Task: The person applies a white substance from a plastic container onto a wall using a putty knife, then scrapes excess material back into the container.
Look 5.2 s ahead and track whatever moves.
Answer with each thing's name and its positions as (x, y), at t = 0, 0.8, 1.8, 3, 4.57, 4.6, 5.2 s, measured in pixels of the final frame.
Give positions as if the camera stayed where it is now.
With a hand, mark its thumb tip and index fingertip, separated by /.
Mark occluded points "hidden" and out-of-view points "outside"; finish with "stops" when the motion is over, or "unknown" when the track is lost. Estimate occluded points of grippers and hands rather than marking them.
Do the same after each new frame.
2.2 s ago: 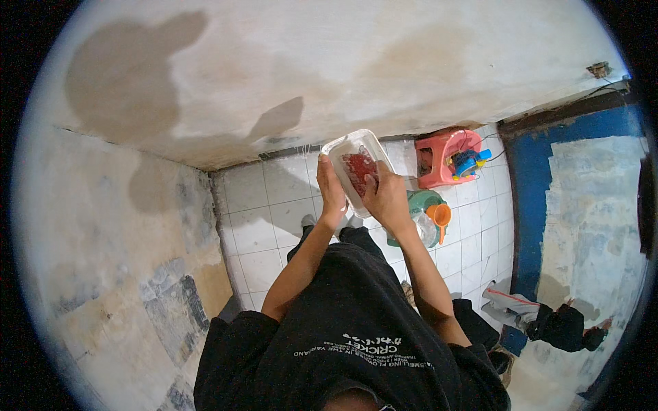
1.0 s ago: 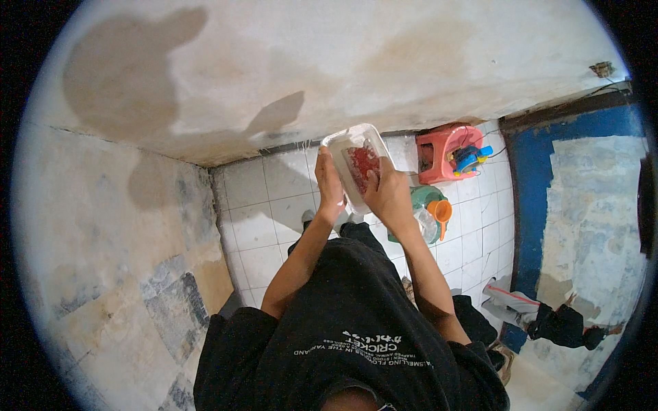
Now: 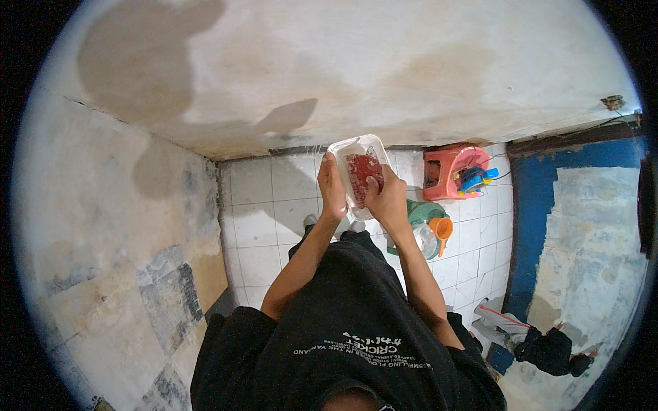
red plastic putty knife: (365, 175) (379, 169) (385, 173) (354, 164) (377, 157) (379, 157) (353, 167)
left hand: (328, 156)/(344, 155) (318, 153)/(333, 148) (314, 166)/(346, 149) (325, 201)/(335, 157) (331, 173)/(354, 166) (332, 174)/(355, 166) (334, 184)/(352, 163)
right hand: (375, 178)/(376, 172) (392, 180)/(393, 176) (399, 182)/(401, 173) (360, 185)/(359, 161) (385, 171)/(379, 158) (391, 170)/(384, 157) (363, 181)/(360, 169)

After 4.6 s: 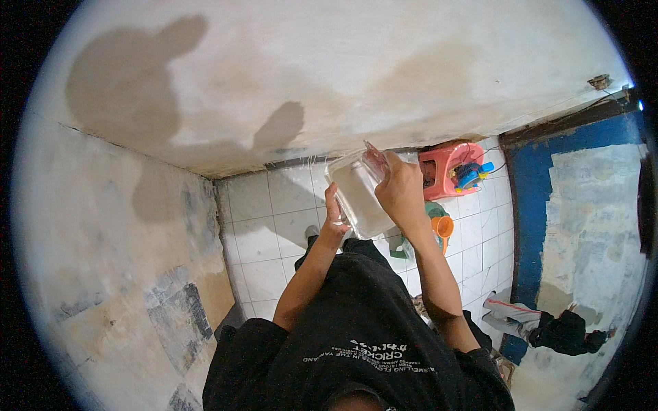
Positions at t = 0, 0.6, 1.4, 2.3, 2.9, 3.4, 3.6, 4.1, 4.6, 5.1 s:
white plastic container: (362, 193) (366, 188) (351, 169) (339, 169) (349, 168) (350, 175) (353, 177) (355, 180) (358, 182) (361, 191)
red plastic putty knife: (376, 161) (352, 173) (361, 156) (377, 166) (378, 162) (366, 169) (372, 176) (378, 174) (375, 182) (366, 186)
left hand: (331, 182)/(352, 173) (335, 192)/(350, 169) (317, 167)/(339, 149) (307, 163)/(333, 144) (319, 162)/(344, 146) (322, 167)/(349, 151) (321, 168)/(350, 154) (327, 168)/(352, 159) (331, 170)/(360, 161) (332, 187)/(362, 169)
right hand: (389, 173)/(381, 161) (363, 186)/(358, 175) (374, 182)/(371, 162) (376, 179)/(377, 158) (391, 175)/(386, 162) (378, 183)/(375, 176) (384, 188)/(382, 180) (386, 189)/(388, 182) (381, 197)/(387, 189) (376, 193)/(381, 181)

